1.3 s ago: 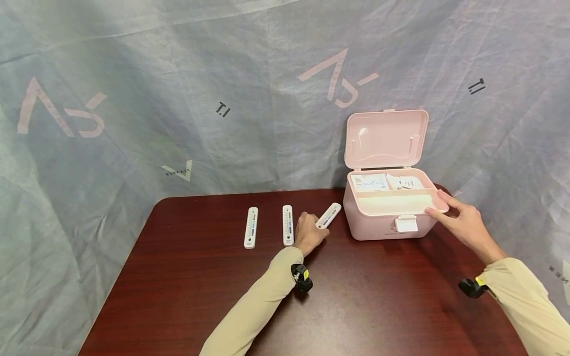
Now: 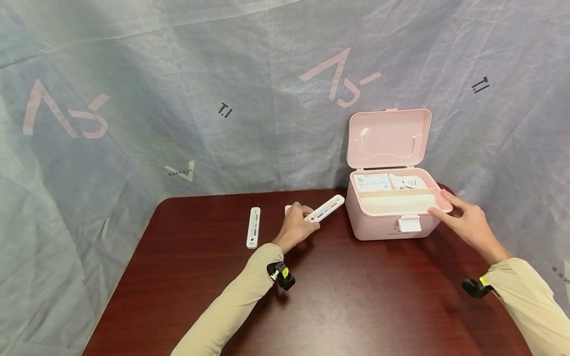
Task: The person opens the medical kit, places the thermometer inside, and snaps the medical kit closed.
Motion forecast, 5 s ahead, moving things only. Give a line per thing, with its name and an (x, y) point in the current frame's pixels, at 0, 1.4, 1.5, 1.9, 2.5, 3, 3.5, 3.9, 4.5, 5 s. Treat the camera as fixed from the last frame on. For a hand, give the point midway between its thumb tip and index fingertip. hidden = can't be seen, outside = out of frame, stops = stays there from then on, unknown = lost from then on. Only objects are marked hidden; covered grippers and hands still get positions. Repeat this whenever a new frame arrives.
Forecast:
white thermometer case: (324, 210) (333, 200) (334, 199) (339, 196) (347, 196) (355, 195) (362, 193) (365, 194) (371, 194) (379, 194)
left hand: (317, 221) (322, 209) (323, 209) (329, 205) (337, 202) (345, 199) (350, 198) (353, 198) (360, 195) (364, 195)

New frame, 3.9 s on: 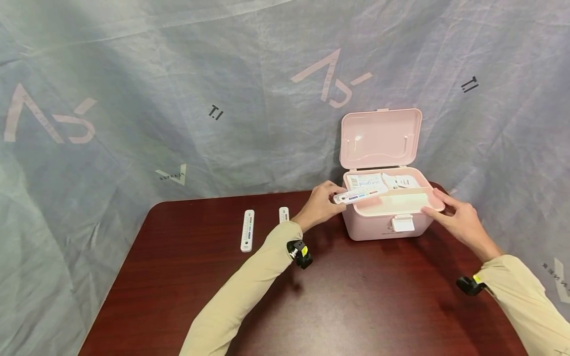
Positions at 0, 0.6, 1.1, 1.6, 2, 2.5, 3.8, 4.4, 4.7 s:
white thermometer case: (358, 195) (365, 194) (372, 194) (376, 194) (379, 194) (387, 197) (395, 198) stops
left hand: (347, 199) (354, 196) (358, 195) (363, 195) (366, 194) (374, 196) (377, 203) stops

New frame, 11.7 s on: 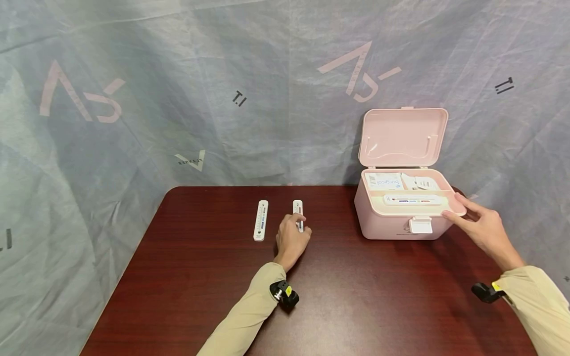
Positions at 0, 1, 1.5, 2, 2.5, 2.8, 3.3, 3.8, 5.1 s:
white thermometer case: (298, 219) (299, 218) (299, 218) (299, 218) (301, 217) (301, 217) (303, 215) (307, 215) (316, 212)
left hand: (308, 224) (302, 226) (300, 226) (300, 230) (301, 234) (300, 233) (300, 228) (303, 228) (310, 223)

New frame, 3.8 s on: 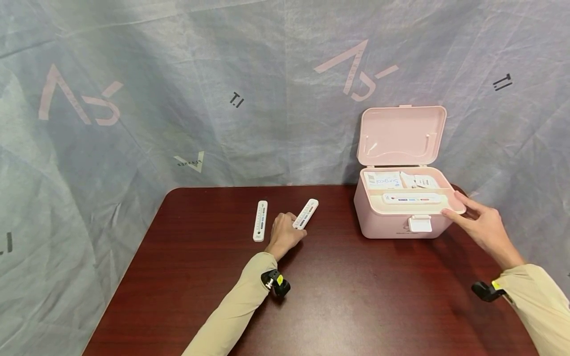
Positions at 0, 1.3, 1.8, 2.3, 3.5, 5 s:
white thermometer case: (305, 215) (315, 212) (317, 209) (321, 208) (334, 206) (353, 201)
left hand: (302, 228) (309, 223) (312, 222) (314, 222) (325, 219) (343, 213)

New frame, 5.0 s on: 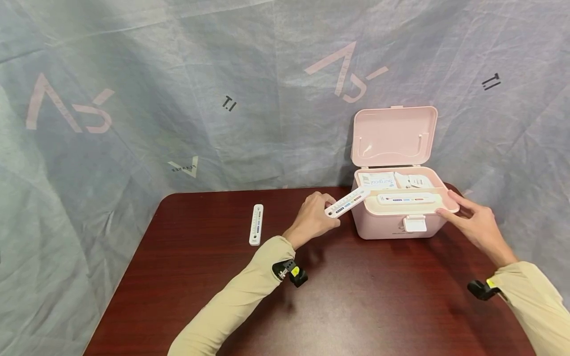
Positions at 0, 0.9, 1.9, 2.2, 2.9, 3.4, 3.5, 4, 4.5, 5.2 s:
white thermometer case: (347, 202) (359, 202) (367, 201) (370, 201) (376, 200) (381, 201) (383, 201) (390, 202) (395, 202) (400, 205)
left hand: (338, 214) (348, 212) (358, 209) (359, 209) (364, 207) (369, 205) (371, 206) (376, 205) (381, 204) (385, 204)

